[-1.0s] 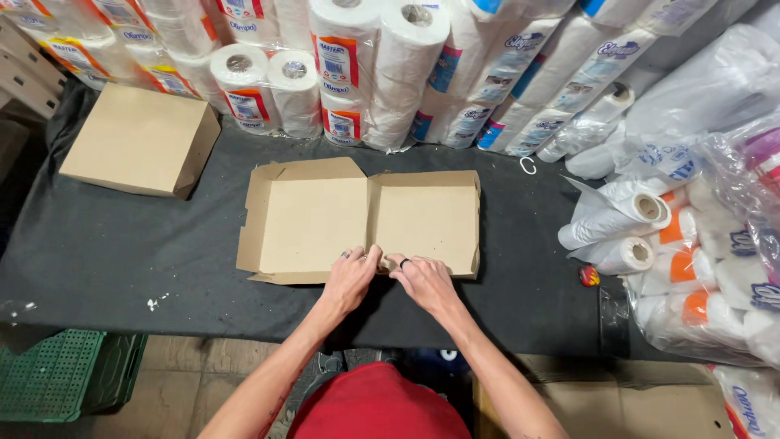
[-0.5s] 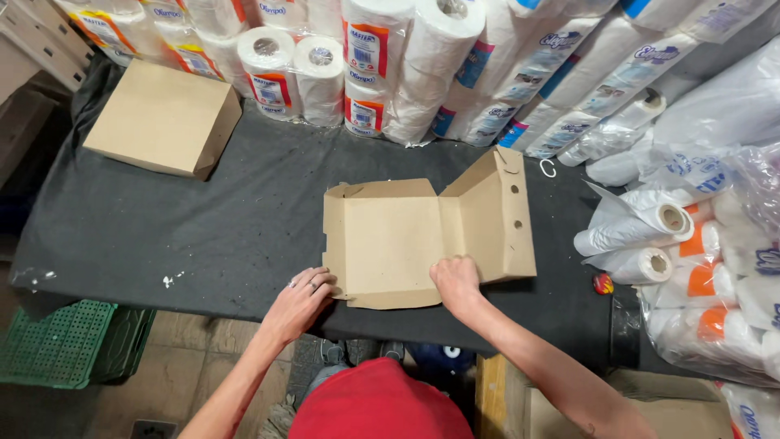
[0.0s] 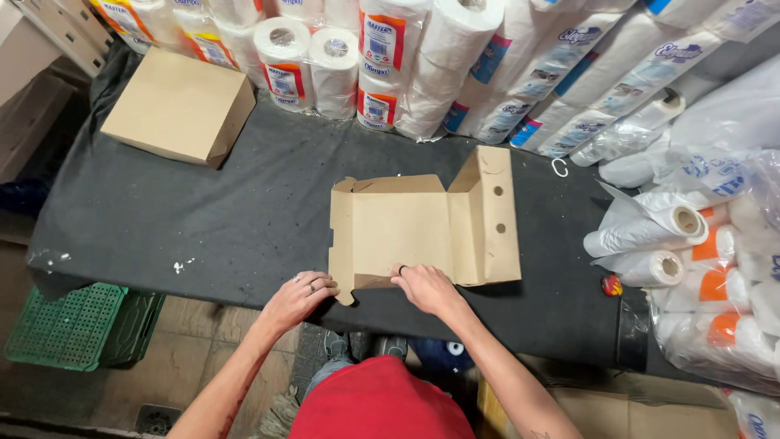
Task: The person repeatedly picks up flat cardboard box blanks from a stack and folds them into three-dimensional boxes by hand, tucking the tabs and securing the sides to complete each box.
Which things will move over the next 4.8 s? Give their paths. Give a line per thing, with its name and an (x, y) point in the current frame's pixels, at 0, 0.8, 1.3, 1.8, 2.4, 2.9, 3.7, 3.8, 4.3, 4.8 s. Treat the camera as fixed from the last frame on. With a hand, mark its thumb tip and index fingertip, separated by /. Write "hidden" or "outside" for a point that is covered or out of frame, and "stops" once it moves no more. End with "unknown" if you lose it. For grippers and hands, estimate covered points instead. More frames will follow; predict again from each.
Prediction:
brown cardboard box with hinged lid: (445, 232) (441, 233) (434, 225) (412, 221) (418, 227) (433, 237) (429, 235) stops
left hand: (330, 294)/(335, 293) (352, 275)/(355, 267) (401, 290)/(397, 277) (426, 295)/(419, 289) (393, 281)/(396, 275) (382, 277)/(377, 278) (385, 279)/(382, 280) (381, 280)/(379, 277) (345, 283)/(339, 276) (383, 278)/(376, 284)
right hand: (395, 279)/(398, 282) (414, 299)/(414, 308) (483, 295)/(476, 290) (461, 333)/(462, 329) (488, 333)/(491, 333) (422, 297)/(429, 293) (403, 284)/(408, 286) (404, 284)/(408, 286) (414, 313)/(421, 295) (415, 285)/(419, 290)

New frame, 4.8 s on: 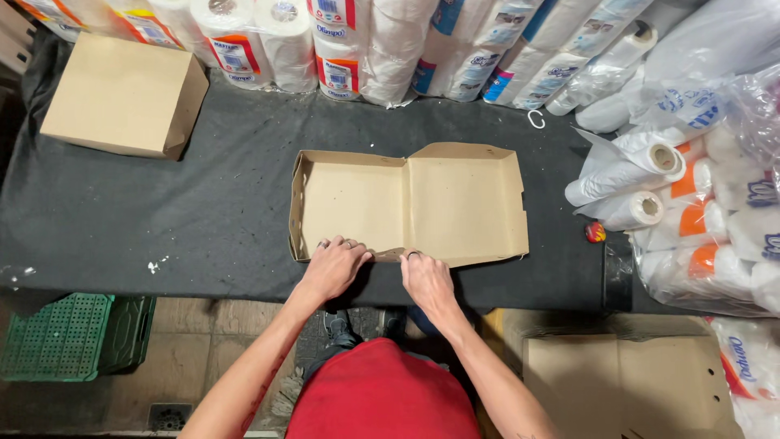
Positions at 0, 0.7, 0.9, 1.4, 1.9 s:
brown cardboard box with hinged lid: (408, 205) (408, 206) (408, 206) (394, 172) (395, 169)
left hand: (370, 255)/(363, 262) (319, 259)/(318, 253) (309, 276)/(311, 274) (420, 281)/(418, 277) (392, 274)/(391, 260)
right hand: (403, 258)/(408, 263) (392, 292)/(408, 290) (441, 246)/(454, 247) (447, 248)/(449, 217) (440, 279)/(437, 276)

